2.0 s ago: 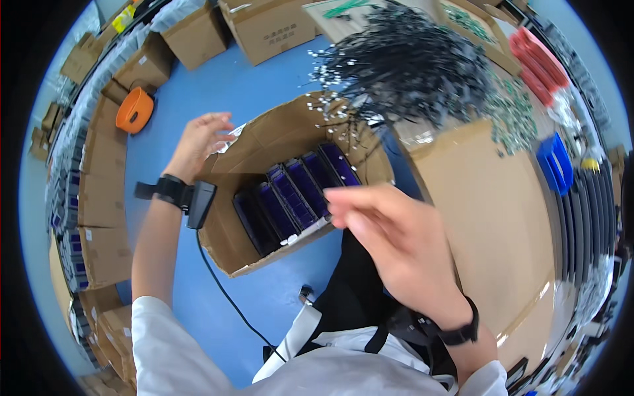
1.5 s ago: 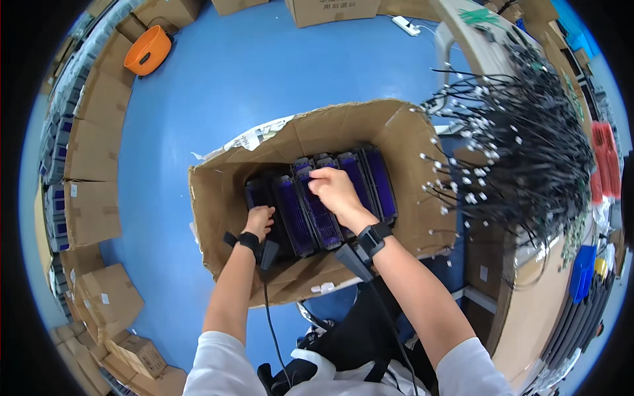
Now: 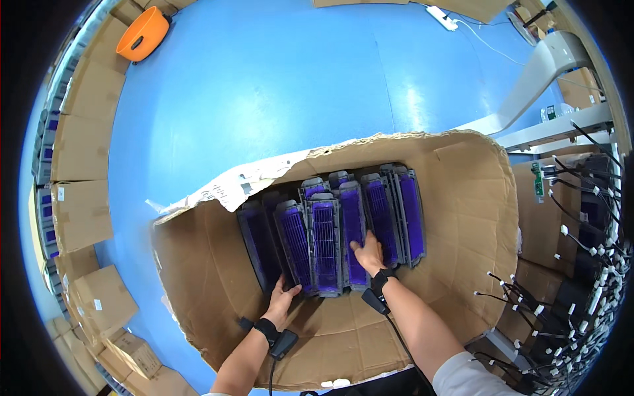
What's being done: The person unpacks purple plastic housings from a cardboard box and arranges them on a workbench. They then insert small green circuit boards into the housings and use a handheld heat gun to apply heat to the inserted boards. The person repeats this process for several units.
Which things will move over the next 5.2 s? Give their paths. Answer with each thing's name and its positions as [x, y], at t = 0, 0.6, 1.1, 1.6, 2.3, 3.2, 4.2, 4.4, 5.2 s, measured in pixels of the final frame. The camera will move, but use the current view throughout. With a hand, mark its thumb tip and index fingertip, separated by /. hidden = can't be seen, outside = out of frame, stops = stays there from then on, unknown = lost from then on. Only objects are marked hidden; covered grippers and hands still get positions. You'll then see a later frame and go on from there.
purple and gray plastic housing: hidden hidden hidden hidden [291, 254] [292, 263] [295, 254] [292, 254] [251, 359]
purple and gray plastic housing: [324, 243] [330, 237] [328, 235] [325, 234] [323, 238] [318, 239] [322, 236] [325, 234] outside
left hand: [301, 287]/[284, 275] [259, 263]/[257, 246] [226, 229]/[235, 221] [299, 257]/[283, 252] [315, 268]/[289, 261] [310, 274]/[300, 261] [296, 264]/[296, 257] [294, 256]/[303, 256] [238, 373]/[287, 336]
right hand: [351, 242]/[366, 233] [329, 248]/[337, 235] [328, 248]/[347, 218] [322, 254]/[346, 232] [328, 253]/[344, 240] [324, 260]/[340, 235] [321, 254]/[322, 248] [323, 250]/[322, 247] outside/[306, 370]

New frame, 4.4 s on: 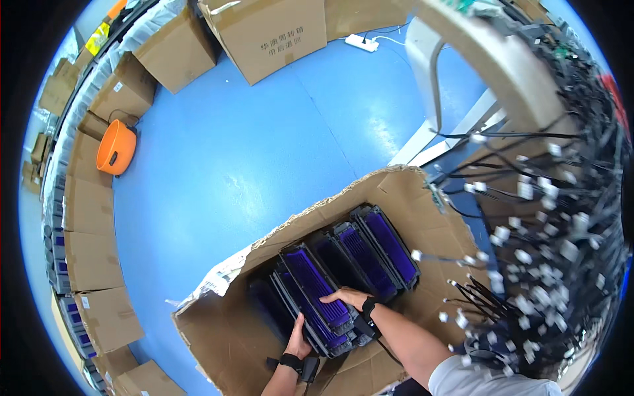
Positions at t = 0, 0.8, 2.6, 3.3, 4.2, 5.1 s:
purple and gray plastic housing: [295, 312] [255, 376] hidden [598, 319] stops
purple and gray plastic housing: [316, 288] [317, 365] hidden hidden hidden hidden
left hand: [300, 313]/[311, 311] [242, 393]/[280, 369] unknown
right hand: [319, 301]/[322, 299] outside/[292, 388] unknown

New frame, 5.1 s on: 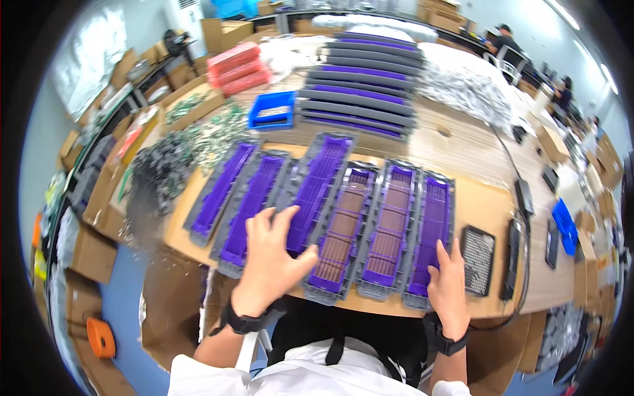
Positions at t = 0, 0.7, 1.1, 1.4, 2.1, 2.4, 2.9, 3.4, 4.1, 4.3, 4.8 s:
purple and gray plastic housing: [254, 203] [254, 203] [254, 203] [254, 203] [254, 203] [254, 203] [253, 205] [255, 195] [252, 183] stops
purple and gray plastic housing: [290, 193] [290, 193] [290, 193] [290, 193] [290, 193] [290, 193] [290, 193] [283, 211] [294, 200] stops
purple and gray plastic housing: [343, 230] [343, 230] [343, 230] [343, 230] [343, 230] [343, 230] [343, 230] [343, 230] [345, 217] stops
purple and gray plastic housing: [432, 238] [427, 235] [424, 233] [424, 233] [424, 233] [424, 233] [430, 219] stops
purple and gray plastic housing: [316, 193] [416, 239] [466, 253] [476, 245] [464, 241] [461, 227] stops
left hand: [310, 250]/[294, 208] [392, 311]/[393, 268] [445, 311]/[448, 273] [473, 302]/[471, 268] [338, 271]/[338, 230] [223, 252]/[208, 212] [237, 279]/[228, 235] [273, 289]/[267, 246] [325, 283]/[326, 246] [292, 256]/[285, 213] [192, 170]/[200, 130]
right hand: [434, 271]/[442, 242] [425, 284]/[446, 251] [461, 288]/[495, 257] [482, 292]/[499, 268] [450, 297]/[463, 266] [439, 288]/[450, 258] [429, 293]/[427, 264] [404, 296]/[407, 262] [378, 292]/[373, 265] [387, 287]/[389, 266] [406, 283]/[406, 266]

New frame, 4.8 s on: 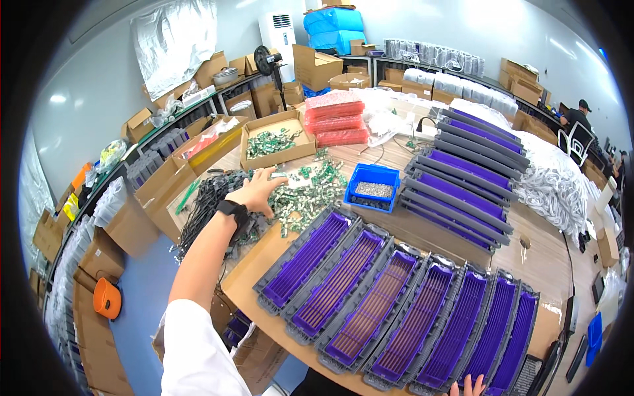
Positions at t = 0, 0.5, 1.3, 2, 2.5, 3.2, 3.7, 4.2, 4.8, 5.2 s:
handful of green circuit boards: [285, 198] [294, 196] [291, 190] [285, 218] [282, 268] [283, 277] [331, 309] [345, 314] [377, 326] [421, 349]
left hand: [266, 219]/[285, 180] [276, 214]/[300, 187] [284, 198]/[296, 185] [279, 229]/[289, 212] [274, 280]/[285, 263] [279, 291]/[290, 272] [325, 324]/[341, 305] [343, 331]/[352, 315] [375, 344]/[385, 331] [420, 362]/[434, 354]
right hand: [449, 394]/[456, 381] [451, 395]/[458, 381] [453, 392]/[459, 379] [449, 392]/[459, 380] [297, 293]/[301, 286] [299, 290]/[303, 290] [345, 317]/[350, 320] [367, 337]/[373, 336] [400, 354]/[404, 355] [424, 362]/[428, 359]

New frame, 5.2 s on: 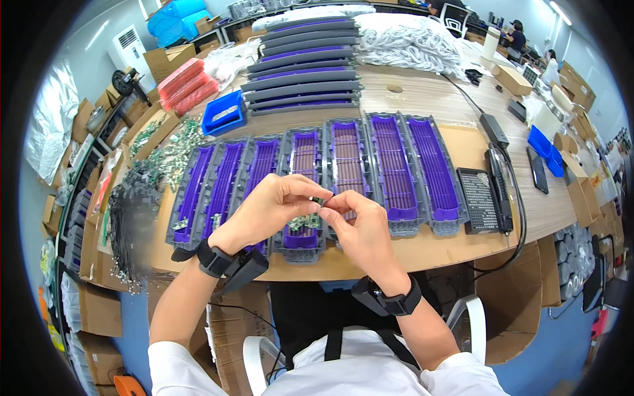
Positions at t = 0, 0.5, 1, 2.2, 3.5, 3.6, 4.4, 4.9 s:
small green circuit board: [318, 201] hidden hidden hidden [437, 237] [436, 237] stops
handful of green circuit boards: [313, 200] [340, 196] hidden hidden hidden hidden hidden hidden
left hand: [318, 211]/[328, 197] [353, 216]/[366, 192] [374, 203]/[382, 175] [169, 193]/[167, 189] [426, 248]/[435, 227] [427, 248]/[436, 228] [427, 245]/[433, 229] [427, 254]/[431, 237]
right hand: [324, 210]/[329, 207] [425, 212]/[428, 207] [454, 229]/[452, 225] [467, 247]/[468, 240] [464, 243]/[465, 235] [462, 242]/[463, 234] [454, 239]/[450, 228] [458, 242]/[453, 224]

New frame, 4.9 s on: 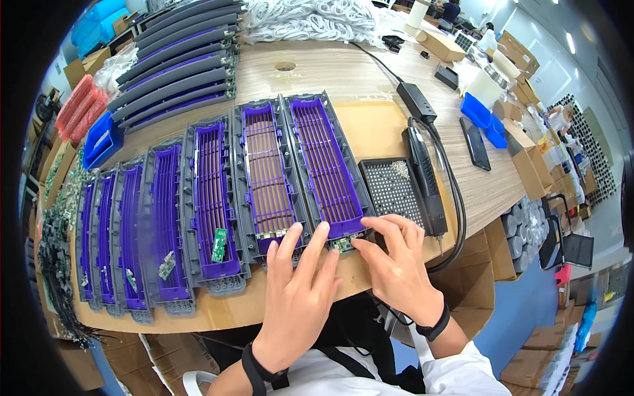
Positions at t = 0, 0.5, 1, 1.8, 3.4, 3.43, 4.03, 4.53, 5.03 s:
small green circuit board: [271, 234] [271, 234] [271, 234] [271, 234] [282, 255] [283, 259] [284, 267] [283, 260] [288, 256]
left hand: [330, 281]/[331, 262] [218, 364]/[217, 363] [212, 365]/[205, 351] [224, 370]/[219, 364] [274, 266]/[267, 251] [275, 269]/[269, 255] [277, 274]/[271, 266] [277, 278]/[271, 259] [277, 272]/[276, 261]
right hand: [372, 258]/[360, 239] [338, 335]/[334, 312] [366, 325]/[377, 300] [362, 386]/[360, 385] [308, 257]/[306, 255] [309, 261]/[307, 258] [310, 275]/[297, 263] [312, 270]/[304, 258] [315, 267]/[306, 255]

